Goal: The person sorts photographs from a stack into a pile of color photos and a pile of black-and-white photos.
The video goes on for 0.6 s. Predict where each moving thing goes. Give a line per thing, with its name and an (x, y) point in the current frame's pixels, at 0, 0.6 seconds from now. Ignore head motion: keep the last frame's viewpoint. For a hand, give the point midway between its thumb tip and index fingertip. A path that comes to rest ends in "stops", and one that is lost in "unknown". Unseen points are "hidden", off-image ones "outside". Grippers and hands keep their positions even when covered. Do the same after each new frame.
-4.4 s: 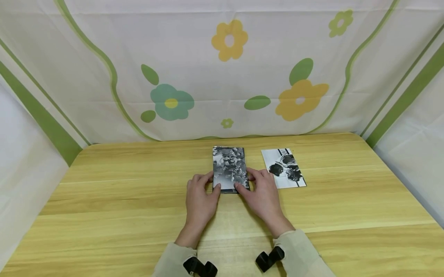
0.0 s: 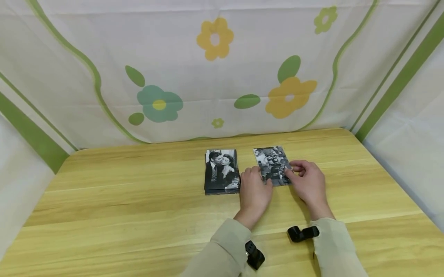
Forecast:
left hand: (266, 176) (252, 172)
right hand: (290, 167) (271, 161)

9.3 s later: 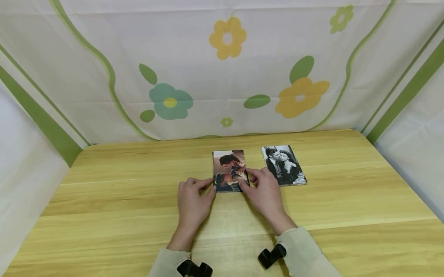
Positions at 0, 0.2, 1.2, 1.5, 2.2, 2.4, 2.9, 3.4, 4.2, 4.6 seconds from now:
reddish color close-up photo of a couple: (230, 170) (230, 170) (229, 168) (228, 167) (225, 163) (220, 163) (189, 166) (168, 171) (170, 175) (171, 173)
left hand: (213, 185) (213, 185) (213, 184) (211, 181) (206, 177) (201, 176) (168, 179) (146, 183) (152, 186) (168, 180)
right hand: (242, 177) (242, 176) (242, 175) (241, 174) (238, 171) (234, 171) (202, 176) (180, 180) (181, 186) (212, 176)

